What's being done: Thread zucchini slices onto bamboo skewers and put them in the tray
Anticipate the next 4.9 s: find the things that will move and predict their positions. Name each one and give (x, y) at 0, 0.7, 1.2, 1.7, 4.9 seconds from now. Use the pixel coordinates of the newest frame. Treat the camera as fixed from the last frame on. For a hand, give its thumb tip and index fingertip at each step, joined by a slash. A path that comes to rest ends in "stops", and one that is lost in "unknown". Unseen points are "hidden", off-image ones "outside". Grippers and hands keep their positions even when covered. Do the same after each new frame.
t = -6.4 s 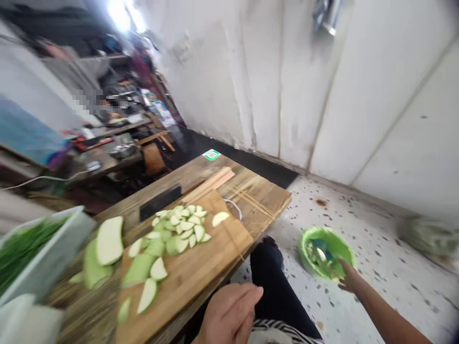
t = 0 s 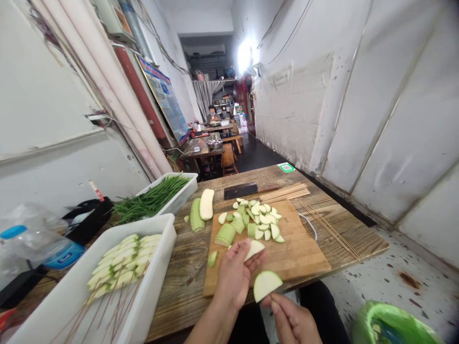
bamboo skewer: (258, 269) (283, 281) (277, 286) (261, 293) hidden
half-moon zucchini slice: (267, 284) (279, 269) (275, 276) (262, 298) hidden
half-moon zucchini slice: (254, 248) (273, 252) (268, 260) (252, 281) hidden
half-moon zucchini slice: hidden hidden (232, 254) (230, 247) (247, 251)
left hand: (251, 241)/(251, 243) (238, 250)/(236, 243) (238, 255)/(234, 247) (230, 241)/(236, 242) (242, 244)/(250, 241)
right hand: (272, 303)/(262, 314) (282, 288)/(275, 294) (280, 295)/(273, 304) (271, 316)/(265, 330) unknown

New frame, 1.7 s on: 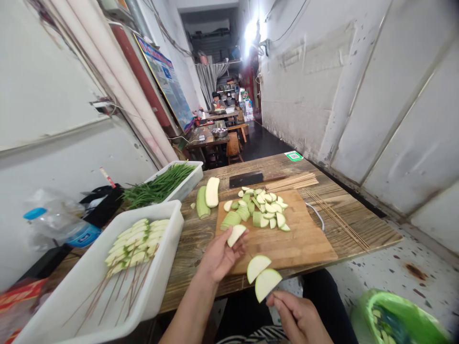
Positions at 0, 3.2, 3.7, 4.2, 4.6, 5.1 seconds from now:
bamboo skewer: (266, 278) hidden hidden (269, 267) (270, 266) (292, 255)
half-moon zucchini slice: (267, 283) hidden hidden (273, 275) (273, 274) (294, 265)
half-moon zucchini slice: (257, 267) hidden hidden (265, 259) (265, 257) (289, 248)
half-moon zucchini slice: (236, 234) (253, 239) (260, 245) (258, 244) (258, 244) (283, 234)
left hand: (235, 228)/(241, 229) (248, 232)/(256, 229) (251, 236)/(266, 233) (221, 244)/(217, 236) (224, 243)/(226, 238) (250, 229)/(257, 216)

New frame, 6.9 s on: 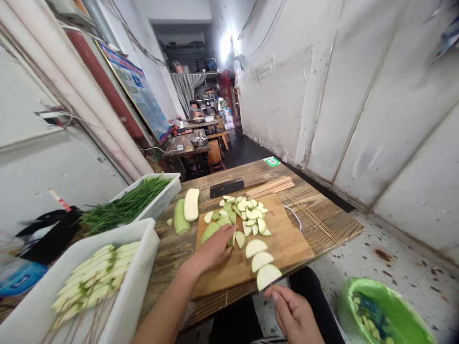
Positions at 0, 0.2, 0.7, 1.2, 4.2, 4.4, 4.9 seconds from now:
bamboo skewer: (265, 266) (266, 265) (263, 265) (272, 262) (303, 252) (294, 252) (302, 255)
half-moon zucchini slice: (268, 276) (268, 276) (266, 274) (275, 270) (305, 261) (297, 261) (304, 264)
half-moon zucchini slice: (262, 260) (262, 259) (259, 259) (269, 255) (300, 247) (291, 246) (299, 249)
half-moon zucchini slice: (255, 247) (255, 247) (253, 247) (263, 242) (296, 234) (286, 235) (294, 236)
half-moon zucchini slice: (240, 239) (240, 239) (240, 239) (240, 239) (260, 231) (254, 236) (252, 235)
left hand: (229, 248)/(239, 226) (224, 245)/(235, 220) (225, 249)/(236, 226) (216, 249)/(222, 225) (262, 237)/(261, 234) (257, 238)/(255, 231) (269, 215)/(263, 212)
right hand: (273, 290)/(264, 300) (273, 291)/(263, 299) (270, 289)/(261, 299) (278, 285)/(270, 289) (310, 274)/(298, 277) (301, 276)/(289, 278) (309, 276)/(296, 280)

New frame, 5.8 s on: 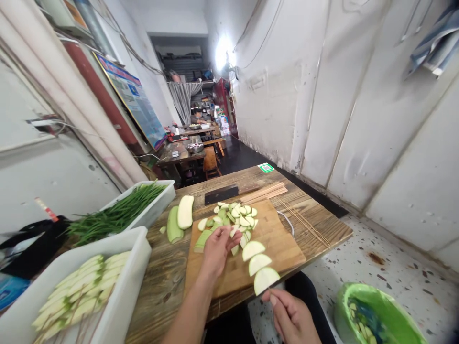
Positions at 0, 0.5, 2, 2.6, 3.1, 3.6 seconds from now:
bamboo skewer: (263, 269) (256, 274) stops
half-moon zucchini slice: (265, 279) (259, 284) (260, 287) (259, 284) stops
half-moon zucchini slice: (259, 263) (252, 269) (252, 271) (251, 268) stops
half-moon zucchini slice: (252, 249) (244, 255) (244, 257) (244, 254) stops
small zucchini slice: (234, 231) (230, 235) (235, 237) (237, 238) (242, 238) (243, 239)
left hand: (232, 227)/(232, 228) (227, 232)/(228, 230) (234, 233)/(234, 232) (236, 231)/(239, 231) (241, 231)/(244, 233) (242, 232)/(246, 236)
right hand: (270, 295)/(260, 304) (263, 306)/(255, 310) (266, 307)/(254, 306) (264, 304)/(254, 304) unknown

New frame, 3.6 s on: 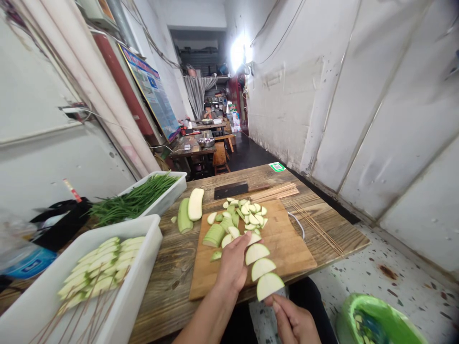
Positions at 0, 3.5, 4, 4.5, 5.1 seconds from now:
right hand: (274, 305)/(263, 308) (275, 251)/(269, 252) (317, 222)/(321, 228) unknown

